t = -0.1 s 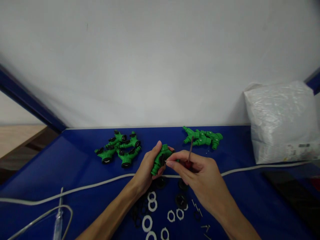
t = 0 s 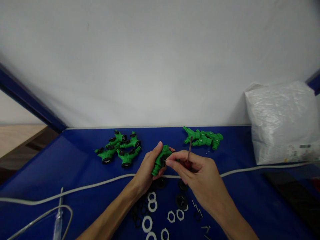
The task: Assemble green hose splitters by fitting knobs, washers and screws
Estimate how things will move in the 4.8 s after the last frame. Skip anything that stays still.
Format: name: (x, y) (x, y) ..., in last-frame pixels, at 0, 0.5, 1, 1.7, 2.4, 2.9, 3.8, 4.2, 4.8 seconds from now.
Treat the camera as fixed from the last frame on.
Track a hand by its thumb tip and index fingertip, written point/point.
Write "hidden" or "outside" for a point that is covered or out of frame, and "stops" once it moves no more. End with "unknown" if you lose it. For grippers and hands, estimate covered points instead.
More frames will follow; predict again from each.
green Y-shaped hose splitter: (162, 156) (165, 158) (166, 162) (163, 160) (165, 163) (165, 162) (169, 162) (172, 158) (171, 157)
red-handled screwdriver: (189, 157) (179, 157) (179, 162) (182, 155) (184, 157) (183, 158) (188, 162) (199, 166) (197, 180)
left hand: (163, 142)/(173, 156) (164, 145)/(170, 161) (168, 148)/(170, 166) (165, 145)/(167, 164) (166, 146)/(169, 167) (166, 145)/(170, 172) (171, 156)/(180, 159) (170, 154)/(178, 155) (169, 153)/(177, 152)
right hand: (168, 160)/(167, 164) (165, 163)/(167, 169) (167, 168)/(171, 175) (166, 163)/(168, 165) (167, 164)/(166, 164) (167, 163)/(164, 163) (173, 168)/(172, 167) (192, 172)/(181, 158) (215, 194)/(193, 183)

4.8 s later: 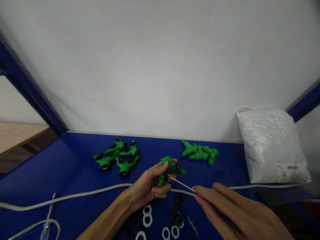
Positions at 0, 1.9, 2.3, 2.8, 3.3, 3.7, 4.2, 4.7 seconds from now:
green Y-shaped hose splitter: (170, 167) (169, 167) (169, 166) (166, 164) (166, 165) (166, 165) (167, 164) (165, 162)
red-handled screwdriver: (194, 191) hidden (190, 177) (183, 177) (178, 174) (183, 175) stops
left hand: (169, 163)/(175, 163) (169, 164)/(175, 164) (169, 163)/(174, 162) (167, 161)/(172, 160) (168, 161)/(172, 159) (167, 160)/(173, 159) (167, 160)/(172, 159) (168, 159)/(171, 155)

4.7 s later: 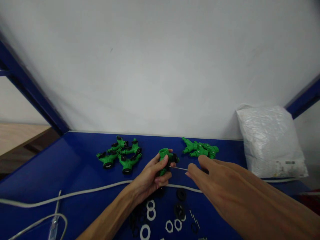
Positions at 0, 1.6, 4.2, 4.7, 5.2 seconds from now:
red-handled screwdriver: (187, 170) (193, 168) (186, 163) (185, 164) (183, 163)
left hand: (170, 156)/(173, 152) (172, 160)/(171, 151) (160, 149)/(168, 151) stops
right hand: (219, 183)/(192, 180) (209, 173)/(193, 169) (214, 180)/(183, 164) (212, 178)/(183, 166) unknown

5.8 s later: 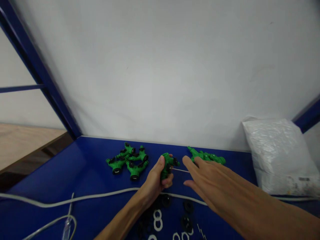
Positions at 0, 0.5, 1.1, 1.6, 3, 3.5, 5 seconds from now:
green Y-shaped hose splitter: (169, 163) (169, 165) (169, 168) (172, 173) (169, 167) stops
red-handled screwdriver: (188, 172) (181, 171) (177, 174) (183, 177) (187, 181) (186, 180) (186, 177)
left hand: (165, 155)/(173, 158) (166, 156)/(174, 160) (166, 156)/(177, 166) (171, 160)/(173, 181) (166, 159)/(167, 169) (167, 158)/(173, 163) (171, 160)/(172, 161)
right hand: (224, 195)/(188, 176) (211, 185)/(180, 168) (195, 176)/(178, 176) (201, 180)/(185, 183) (190, 183)/(189, 187) (204, 192)/(183, 185) (191, 178)/(190, 187)

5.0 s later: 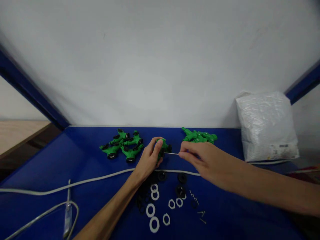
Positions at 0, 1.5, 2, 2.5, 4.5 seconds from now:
left hand: (164, 140)/(165, 142) (163, 139)/(164, 141) (162, 140)/(164, 141) (160, 139)/(162, 139) (154, 132)/(165, 137)
right hand: (184, 154)/(183, 162) (189, 161)/(180, 158) (183, 155)/(181, 161) (179, 155)/(176, 161) unknown

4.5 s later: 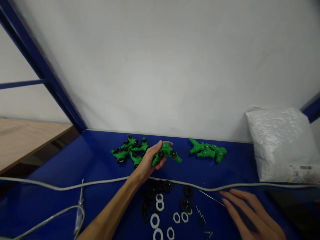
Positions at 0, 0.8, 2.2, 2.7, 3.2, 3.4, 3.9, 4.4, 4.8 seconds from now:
green Y-shaped hose splitter: (166, 151) (194, 154) (182, 164) (183, 167) (185, 173) (183, 174) (184, 177) (194, 162) (196, 165)
thin black rubber O-ring: hidden hidden (177, 147) (179, 153) (181, 158) (179, 162) (180, 165) hidden hidden
left hand: (162, 141)/(172, 146) (204, 233)/(204, 222) (176, 148)/(173, 149) (181, 155)/(184, 152) (181, 159)/(180, 159) (179, 162)/(179, 162) (183, 160)/(181, 166) (207, 220)/(208, 216) (204, 229)/(211, 226)

